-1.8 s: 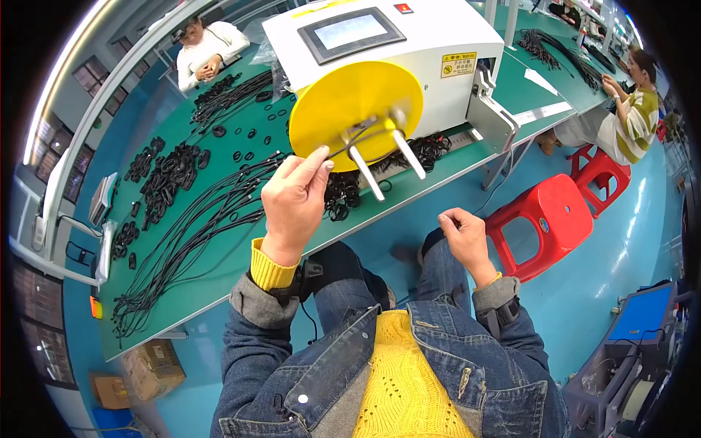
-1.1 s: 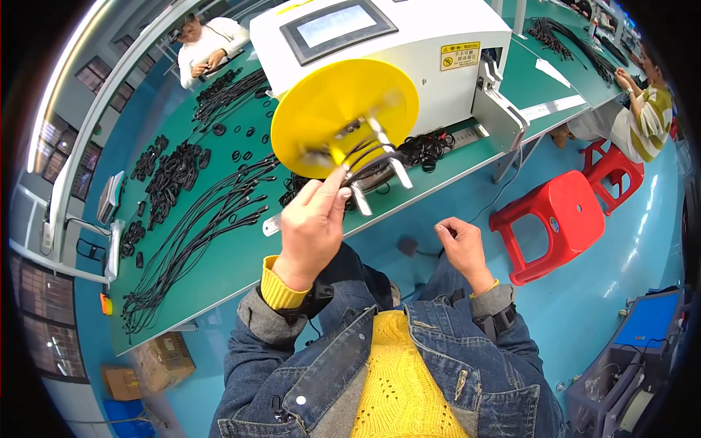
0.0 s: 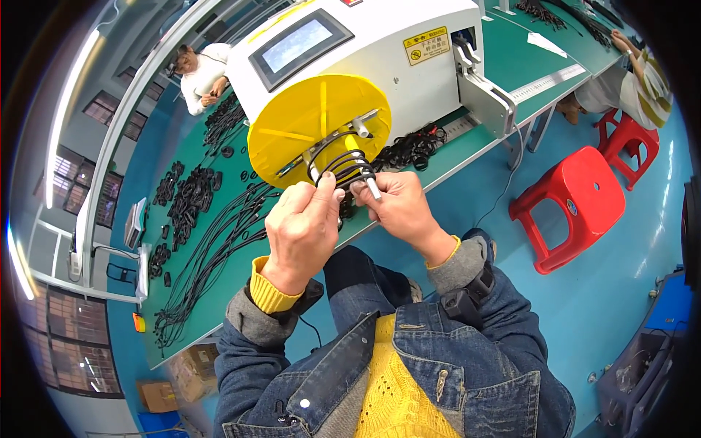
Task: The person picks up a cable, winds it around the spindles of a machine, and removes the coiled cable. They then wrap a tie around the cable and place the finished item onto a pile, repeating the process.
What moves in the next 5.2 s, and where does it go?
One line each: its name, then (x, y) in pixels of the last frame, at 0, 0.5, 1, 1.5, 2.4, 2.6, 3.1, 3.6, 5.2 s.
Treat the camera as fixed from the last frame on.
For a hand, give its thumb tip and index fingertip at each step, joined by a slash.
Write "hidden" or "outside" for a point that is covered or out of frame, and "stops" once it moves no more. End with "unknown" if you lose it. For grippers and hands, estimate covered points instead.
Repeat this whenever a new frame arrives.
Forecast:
black cable: (346, 168) (352, 173) (353, 171) (357, 174) (377, 253) (379, 285) (375, 277) (352, 267) (347, 273)
small black elastic band: hidden hidden hidden hidden (376, 192) (376, 192) (376, 192) (376, 192) (350, 270)
left hand: (337, 200)/(330, 183) (338, 193)/(326, 157) (343, 190)/(316, 149) (360, 194)/(343, 184) (392, 259)/(393, 254) (392, 286)/(392, 289) (387, 288)/(389, 295) (370, 275)/(369, 278) (340, 263)/(372, 262)
right hand: (352, 187)/(357, 204) (357, 191)/(376, 136) (358, 187)/(368, 121) (355, 179)/(366, 156) (376, 251)/(380, 240) (383, 268)/(384, 257) (379, 272)/(377, 268) (376, 219)/(371, 208) (379, 234)/(376, 248)

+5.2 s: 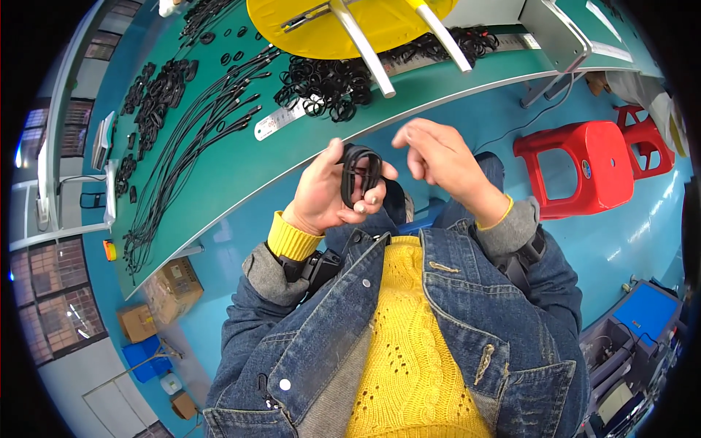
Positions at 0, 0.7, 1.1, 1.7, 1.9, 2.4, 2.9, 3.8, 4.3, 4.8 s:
black cable: (359, 175) (361, 174) (285, 151) (181, 128) (232, 160) (352, 21) (363, 7) (370, 24) (414, 20) (397, 32)
left hand: (353, 161)/(393, 165) (385, 201)/(374, 194) (170, 127)/(166, 126) (196, 125)/(194, 111) (265, 145)/(275, 116) (357, 23)/(353, 13) (357, 15)/(352, 11) (332, 73)/(325, 46) (394, 45)/outside (381, 48)/outside
right hand: (407, 131)/(398, 148) (338, 181)/(363, 174) (356, 202)/(371, 200) (384, 181)/(381, 166) (424, 150)/(415, 126) (448, 29)/(450, 13) (446, 49)/(453, 55) (455, 124)/(459, 126) (454, 88)/(460, 77) (376, 65)/outside

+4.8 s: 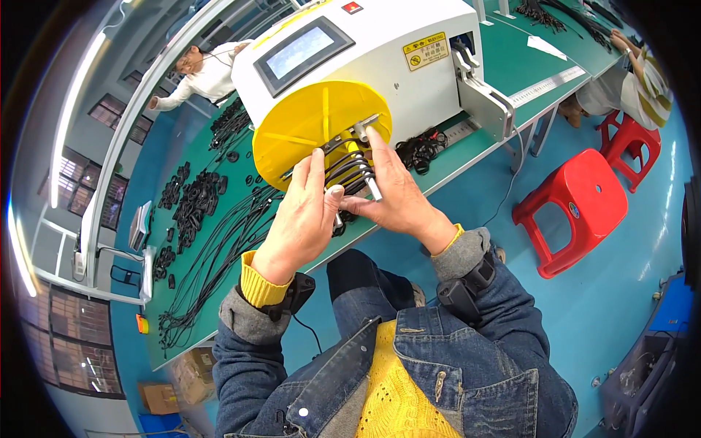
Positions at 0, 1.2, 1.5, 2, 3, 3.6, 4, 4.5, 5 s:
black cable: (348, 172) (374, 261) (374, 308) (373, 308) (348, 274) (347, 217) (347, 228) (381, 260) (374, 263)
small black elastic band: hidden hidden hidden hidden hidden (377, 205) (374, 255) (381, 274) (355, 274)
left hand: (337, 189)/(316, 149) (370, 239)/(359, 233) (398, 299)/(391, 304) (395, 304)/(381, 314) (367, 279)/(364, 285) (366, 214)/(369, 217) (364, 233)/(367, 236) (391, 275)/(395, 268) (392, 286)/(389, 265)
right hand: (342, 196)/(368, 127) (377, 250)/(381, 239) (388, 280)/(387, 269) (384, 291)/(382, 282) (386, 189)/(384, 183) (382, 201)/(381, 205) (386, 264)/(380, 266) (386, 273)/(376, 256) (361, 264)/(379, 255)

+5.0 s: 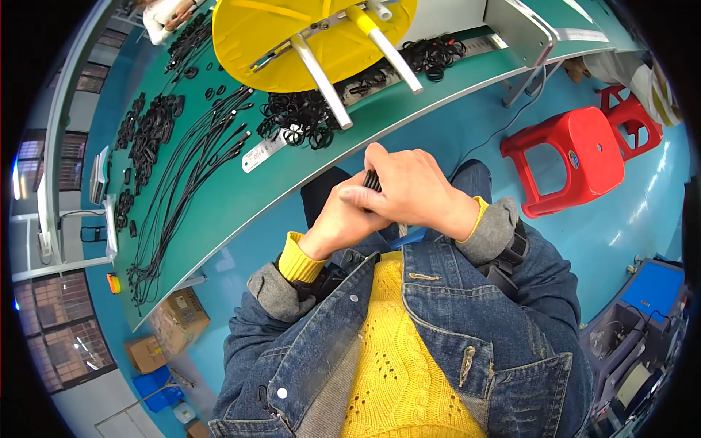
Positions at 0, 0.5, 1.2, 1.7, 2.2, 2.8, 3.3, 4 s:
black cable: (372, 184) (314, 197) hidden hidden hidden hidden hidden hidden
black cable: hidden hidden (195, 190) (225, 155) (324, 65) (312, 63) (308, 49) (323, 44)
small black elastic band: (347, 197) (314, 197) hidden hidden hidden hidden hidden hidden
left hand: (393, 214)/(389, 187) (301, 179)/(333, 203) (215, 170)/(211, 166) (216, 155)/(216, 139) (336, 63)/(335, 49) (320, 55)/(318, 48) (306, 57)/(304, 53) (302, 87)/(292, 67)
right hand: (357, 186)/(379, 174) (377, 160)/(388, 190) (393, 209)/(401, 214) (398, 174)/(397, 137) (434, 78)/(435, 55) (388, 38)/(395, 36) (466, 123)/(470, 126) (470, 149)/(472, 152)

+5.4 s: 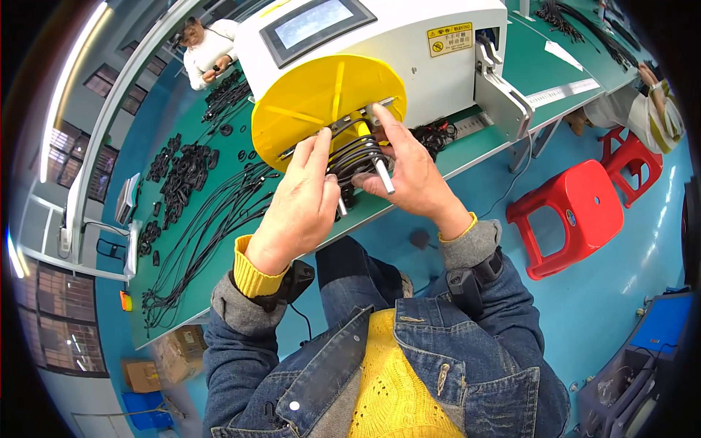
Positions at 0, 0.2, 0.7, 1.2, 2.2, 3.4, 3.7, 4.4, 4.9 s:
black cable: (353, 160) (356, 164) (369, 177) (379, 274) (371, 292) (350, 255) (343, 210) (343, 189) (334, 199)
small black elastic band: hidden hidden hidden hidden hidden hidden (378, 178) (381, 164) (363, 192)
left hand: (325, 179)/(322, 133) (335, 177)/(338, 146) (361, 191)/(356, 180) (389, 254)/(387, 246) (388, 290)/(390, 298) (369, 260)/(368, 262) (365, 212)/(366, 213) (364, 184)/(365, 193) (358, 200)/(358, 200)
right hand: (356, 180)/(377, 108) (360, 186)/(377, 130) (376, 184)/(385, 153) (390, 253)/(392, 246) (385, 278)/(386, 268) (371, 170)/(371, 166) (379, 168)/(380, 165) (387, 155)/(387, 159) (375, 184)/(373, 189)

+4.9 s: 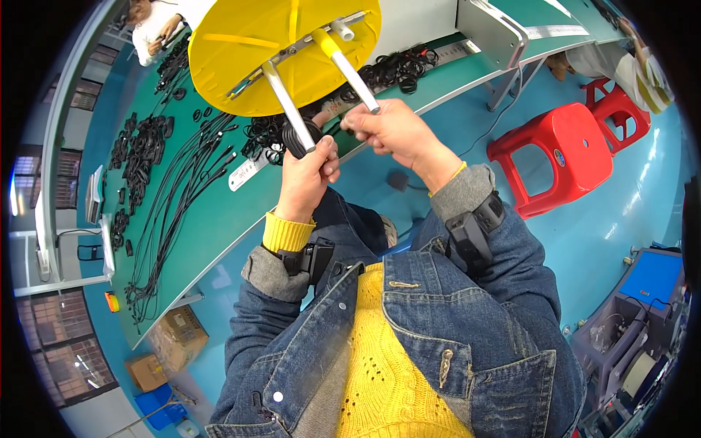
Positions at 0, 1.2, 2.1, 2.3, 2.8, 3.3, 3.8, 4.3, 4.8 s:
black cable: (301, 139) (340, 195) (347, 186) (349, 193) (361, 205) (363, 221) (339, 219) (298, 223) hidden
small black elastic band: (335, 127) (345, 197) (352, 182) (350, 190) (346, 199) (342, 208) (339, 217) hidden hidden
left hand: (330, 137)/(330, 136) (351, 212)/(356, 208) (343, 190)/(341, 186) (350, 199)/(349, 197) (371, 221)/(366, 206) (376, 239)/(375, 232) (317, 189)/(362, 218) (290, 218)/(310, 220) (192, 173)/(185, 172)
right hand: (349, 116)/(346, 123) (360, 187)/(358, 174) (364, 187)/(364, 173) (363, 187)/(363, 175) (362, 215)/(360, 188) (346, 195)/(369, 205) (323, 180)/(355, 210) (346, 193)/(361, 202) (377, 215)/(388, 220)

